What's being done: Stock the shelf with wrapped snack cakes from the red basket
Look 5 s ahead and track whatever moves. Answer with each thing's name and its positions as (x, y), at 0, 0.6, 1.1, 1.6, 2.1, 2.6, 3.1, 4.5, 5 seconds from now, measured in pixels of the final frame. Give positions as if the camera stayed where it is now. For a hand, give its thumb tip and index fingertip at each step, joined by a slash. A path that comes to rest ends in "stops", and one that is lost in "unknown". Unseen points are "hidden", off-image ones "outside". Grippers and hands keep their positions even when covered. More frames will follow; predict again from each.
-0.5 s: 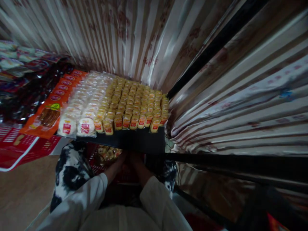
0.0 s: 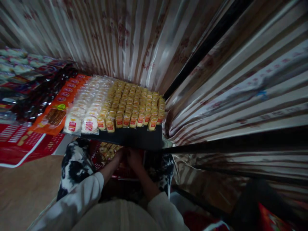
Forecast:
yellow wrapped snack cake: hidden (123, 159) (133, 153) (140, 137) (146, 123) stops
right hand: (129, 153)/(126, 150) (127, 162)/(124, 160) (139, 152)/(140, 146) (150, 137)/(147, 130) (155, 134)/(155, 124) (154, 134)/(154, 124) (154, 134)/(152, 124) unknown

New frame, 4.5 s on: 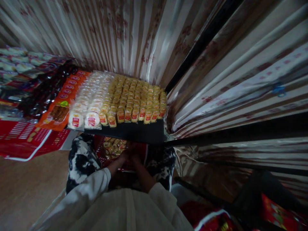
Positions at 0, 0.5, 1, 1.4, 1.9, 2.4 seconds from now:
yellow wrapped snack cake: hidden hidden (127, 151) (138, 135) (139, 121) (143, 118)
left hand: (134, 150)/(133, 149) (122, 155)/(126, 148) (125, 155)/(129, 146) (137, 138)/(136, 130) (137, 122)/(136, 115) (141, 116)/(141, 110)

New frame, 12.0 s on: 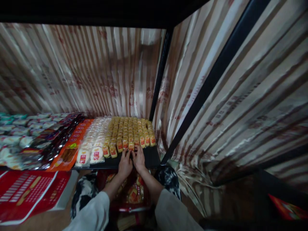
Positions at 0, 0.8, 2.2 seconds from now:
right hand: (134, 151)/(133, 147) (135, 151)/(132, 150) (142, 152)/(140, 146)

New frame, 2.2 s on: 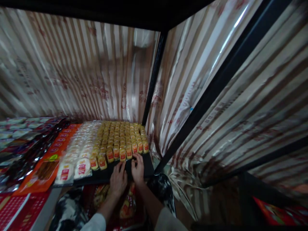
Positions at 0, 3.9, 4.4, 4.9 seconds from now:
left hand: (123, 170)/(125, 162) (126, 174)/(128, 167) stops

